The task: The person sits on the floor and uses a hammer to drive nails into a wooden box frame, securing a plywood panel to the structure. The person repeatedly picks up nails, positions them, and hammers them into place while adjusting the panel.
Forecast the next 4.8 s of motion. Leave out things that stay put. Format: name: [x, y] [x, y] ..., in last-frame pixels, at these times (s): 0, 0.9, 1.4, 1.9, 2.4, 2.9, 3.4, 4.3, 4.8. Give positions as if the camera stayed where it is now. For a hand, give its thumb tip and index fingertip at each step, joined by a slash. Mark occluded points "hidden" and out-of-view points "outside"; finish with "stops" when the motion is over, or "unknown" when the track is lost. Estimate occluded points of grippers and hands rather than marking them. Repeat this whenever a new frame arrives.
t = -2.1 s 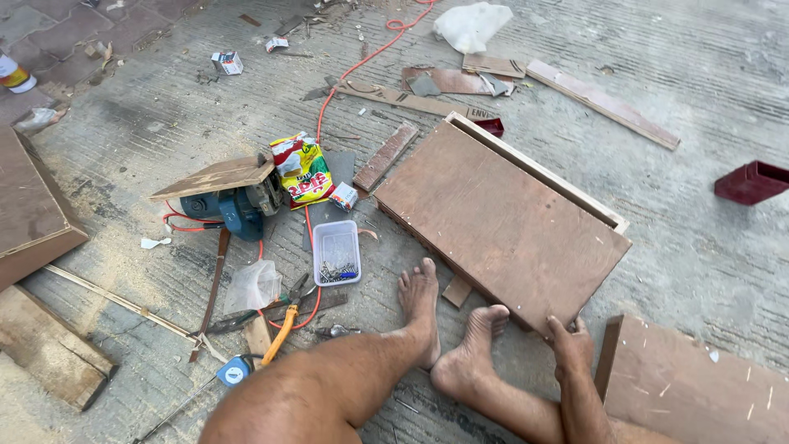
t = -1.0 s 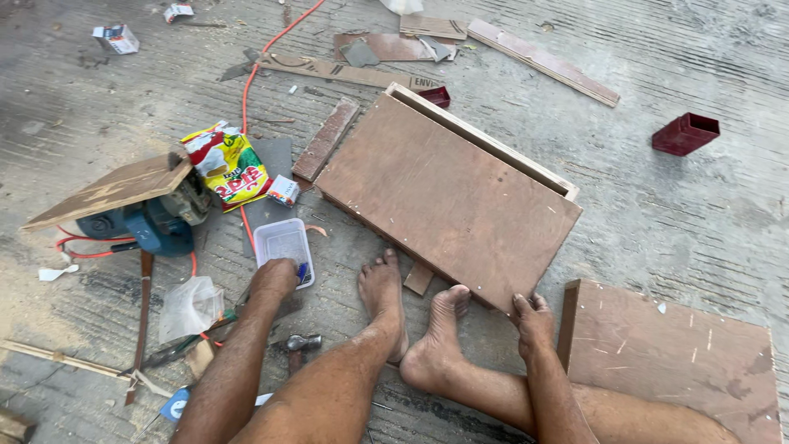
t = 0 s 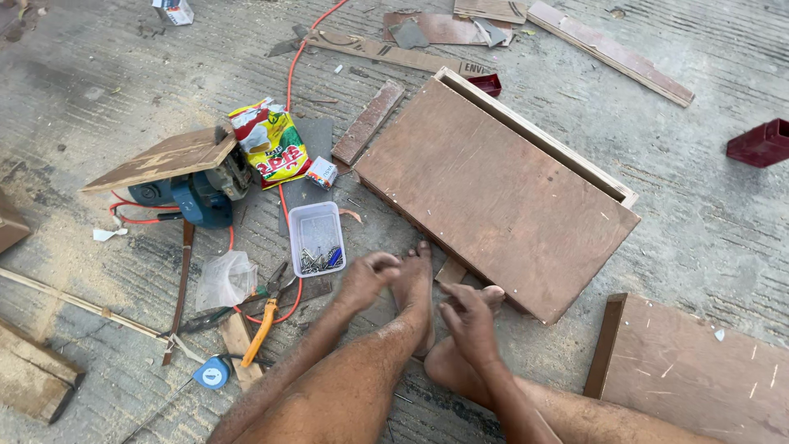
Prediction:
hammer: [323, 337] [325, 337] [320, 349] [325, 331] [429, 277] [433, 275] [423, 263] [436, 273] [434, 271]
small nail: [401, 264] [483, 261] [477, 260] [475, 263] hidden hidden hidden hidden hidden
left hand: [395, 275]/[395, 269] [419, 251]/[409, 261] [421, 245]/[411, 257] [432, 244]/[416, 252] [413, 295]/[410, 276] [415, 296]/[412, 273] [406, 288]/[403, 266] [419, 294]/[415, 272] [425, 287]/[424, 259]
right hand: [440, 307]/[442, 288] [484, 267]/[486, 260] [476, 265]/[480, 259] [473, 266]/[477, 260] [470, 269]/[478, 265] [471, 270]/[478, 261] [557, 278]/[611, 281] [556, 283]/[570, 285] [554, 280]/[570, 279]

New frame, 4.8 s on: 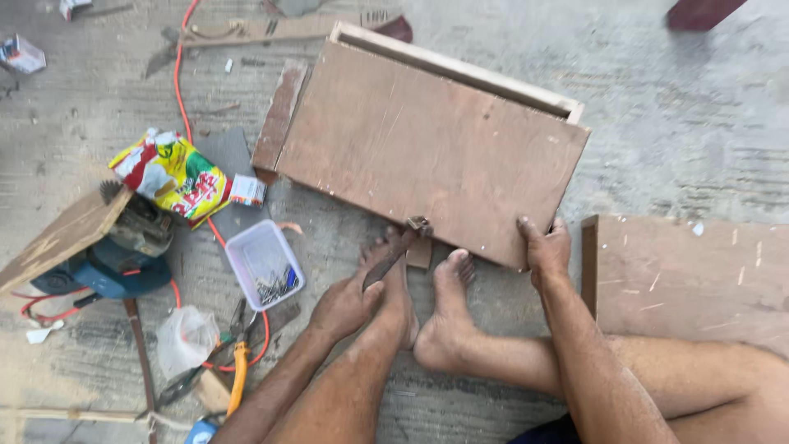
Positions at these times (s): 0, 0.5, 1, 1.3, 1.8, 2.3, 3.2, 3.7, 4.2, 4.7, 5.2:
wooden box frame with plywood panel: [433, 148] [433, 147] [434, 147] [434, 145] [425, 147] [392, 160] [391, 171] [430, 183] [464, 189] [460, 176] [441, 143]
hammer: [390, 258] [394, 255] [385, 247] [400, 256] [290, 357] stops
left hand: [384, 277]/[378, 246] [386, 282]/[380, 245] [378, 281]/[365, 255] [380, 287]/[366, 261] [377, 224]/[364, 232] [339, 263]/[331, 264] [396, 271]/[377, 263] [403, 277]/[384, 260] [431, 315]/[395, 257] [414, 310]/[406, 255] [376, 265]/[365, 225]
right hand: [522, 219]/[538, 212] [522, 215]/[541, 208] [521, 220]/[538, 214] [516, 217]/[536, 212] [508, 209]/[521, 206] [447, 226]/[453, 224] [474, 178]/[490, 143] [496, 195]/[516, 175] [520, 229]/[553, 201] [525, 232]/[548, 204] [475, 232]/[494, 195]

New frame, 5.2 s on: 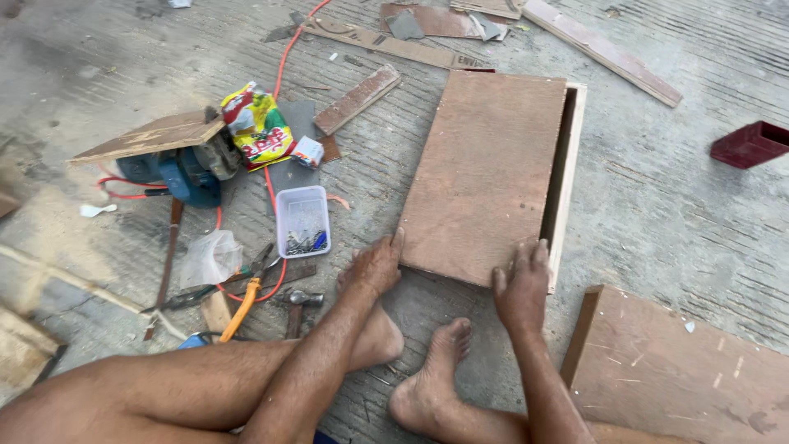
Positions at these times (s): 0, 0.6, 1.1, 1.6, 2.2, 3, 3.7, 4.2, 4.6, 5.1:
hammer: [296, 314] [296, 314] [296, 314] [296, 314] [296, 314] [296, 314] [296, 314] [303, 302] [301, 303] [331, 257]
small nail: hidden hidden hidden hidden hidden [357, 219] [451, 285] [520, 269] stops
left hand: [393, 268]/[397, 229] [388, 258]/[394, 236] [396, 244]/[398, 231] [295, 234]/[295, 233] [302, 248]/[299, 242] [356, 219]/[357, 213] [440, 290]/[441, 280] [303, 294]/[292, 283] [298, 325]/[282, 301] [331, 264]/[322, 237]
right hand: [493, 267]/[521, 242] [447, 291]/[447, 277] [454, 286]/[447, 265] [451, 282]/[450, 264] [445, 295]/[444, 273] [439, 299]/[438, 285] [455, 287]/[454, 282] [516, 269]/[514, 264] [514, 269]/[514, 266] [508, 270]/[510, 264]

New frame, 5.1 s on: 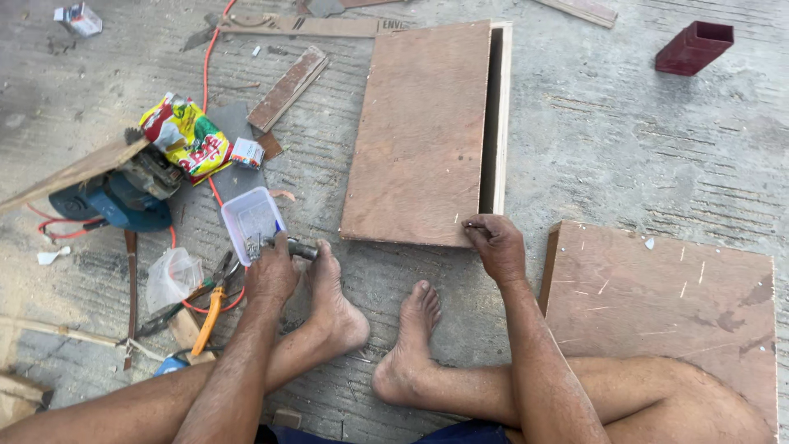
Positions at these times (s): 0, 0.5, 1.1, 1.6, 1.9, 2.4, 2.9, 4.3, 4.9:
hammer: [284, 253] [402, 250] [431, 256] [421, 250] [407, 259] [425, 265] [311, 264] [236, 285] [412, 268]
left hand: [295, 260]/[281, 235] [383, 286]/[368, 275] [414, 309]/[402, 274] [407, 302]/[394, 273] [402, 303]/[394, 278] [414, 307]/[403, 280] [374, 319]/[380, 273] [357, 297]/[346, 260] [400, 307]/[386, 291]
right hand: [467, 228]/[469, 222] [466, 231]/[478, 208] [465, 235]/[479, 207] [470, 232]/[485, 204] [459, 241]/[496, 218] [454, 252]/[499, 221] stops

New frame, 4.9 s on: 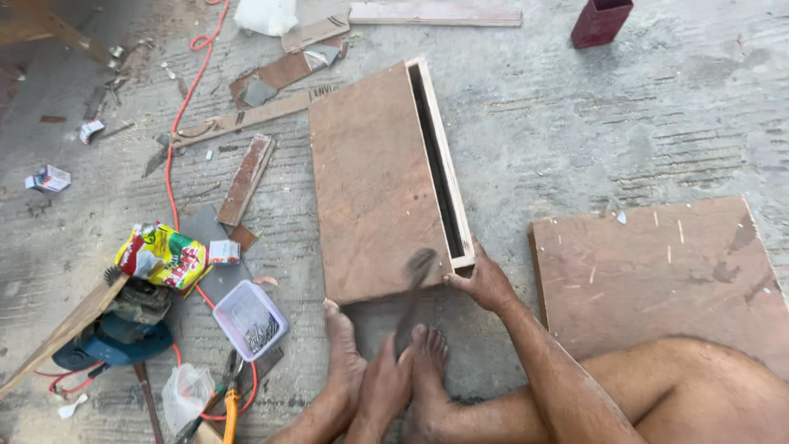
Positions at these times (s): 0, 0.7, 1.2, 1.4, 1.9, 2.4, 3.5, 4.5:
hammer: [409, 308] [397, 289] [396, 361] [395, 376] stops
left hand: [408, 353]/[391, 340] [403, 338]/[390, 319] [317, 310]/[341, 313] [382, 340]/[307, 303] [273, 315]/[275, 314] [273, 316]/[273, 310] [395, 271]/[397, 263] [394, 271]/[389, 265]
right hand: [446, 281]/[477, 237] [445, 276]/[470, 231] [446, 253]/[466, 239] [458, 245]/[482, 229] [436, 273]/[431, 269] [421, 271]/[417, 271] [407, 283]/[400, 283] [408, 286]/[398, 286]

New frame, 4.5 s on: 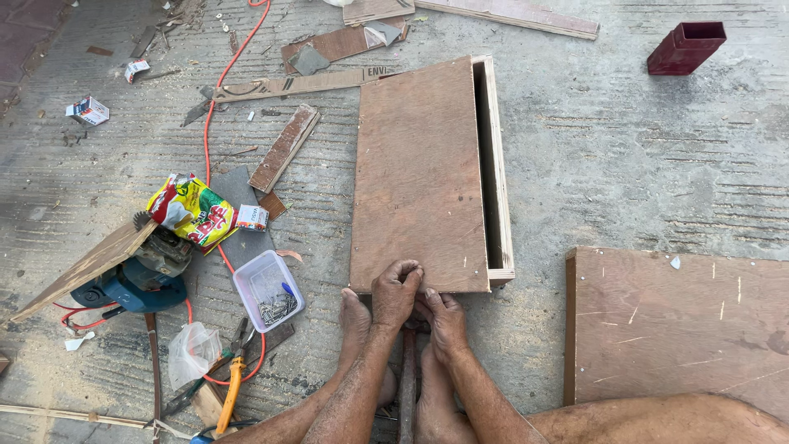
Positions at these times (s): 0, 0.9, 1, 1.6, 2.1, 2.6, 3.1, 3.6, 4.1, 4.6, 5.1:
wooden box frame with plywood panel: [429, 179] [427, 179] [427, 179] [427, 179] [427, 179] [427, 179] [427, 179] [430, 174] [457, 126] [453, 117] [429, 171]
hammer: [408, 380] [408, 380] [408, 380] [408, 380] [400, 369] [400, 321] [391, 318] [316, 339] [348, 295] [369, 273] [385, 298]
small nail: [418, 271] [417, 271] [419, 270] [420, 268] [421, 269] [422, 268] [422, 269] [451, 110] stops
left hand: [419, 271]/[415, 264] [420, 272]/[417, 265] [422, 272]/[420, 264] [427, 283]/[421, 260] [395, 351]/[394, 335] [407, 379]/[389, 341] [401, 377]/[383, 332] [368, 367]/[311, 314] [387, 345]/[366, 315] [391, 314]/[385, 291] [407, 347]/[395, 328]
right hand: [430, 288]/[419, 286] [426, 318]/[433, 309] [435, 291]/[440, 283] [431, 268]/[434, 259] [430, 267]/[432, 259] [432, 270]/[433, 261] [431, 270]/[436, 260] [468, 259]/[436, 224] [491, 138]/[459, 48] [492, 128]/[454, 51] [466, 264]/[441, 224]

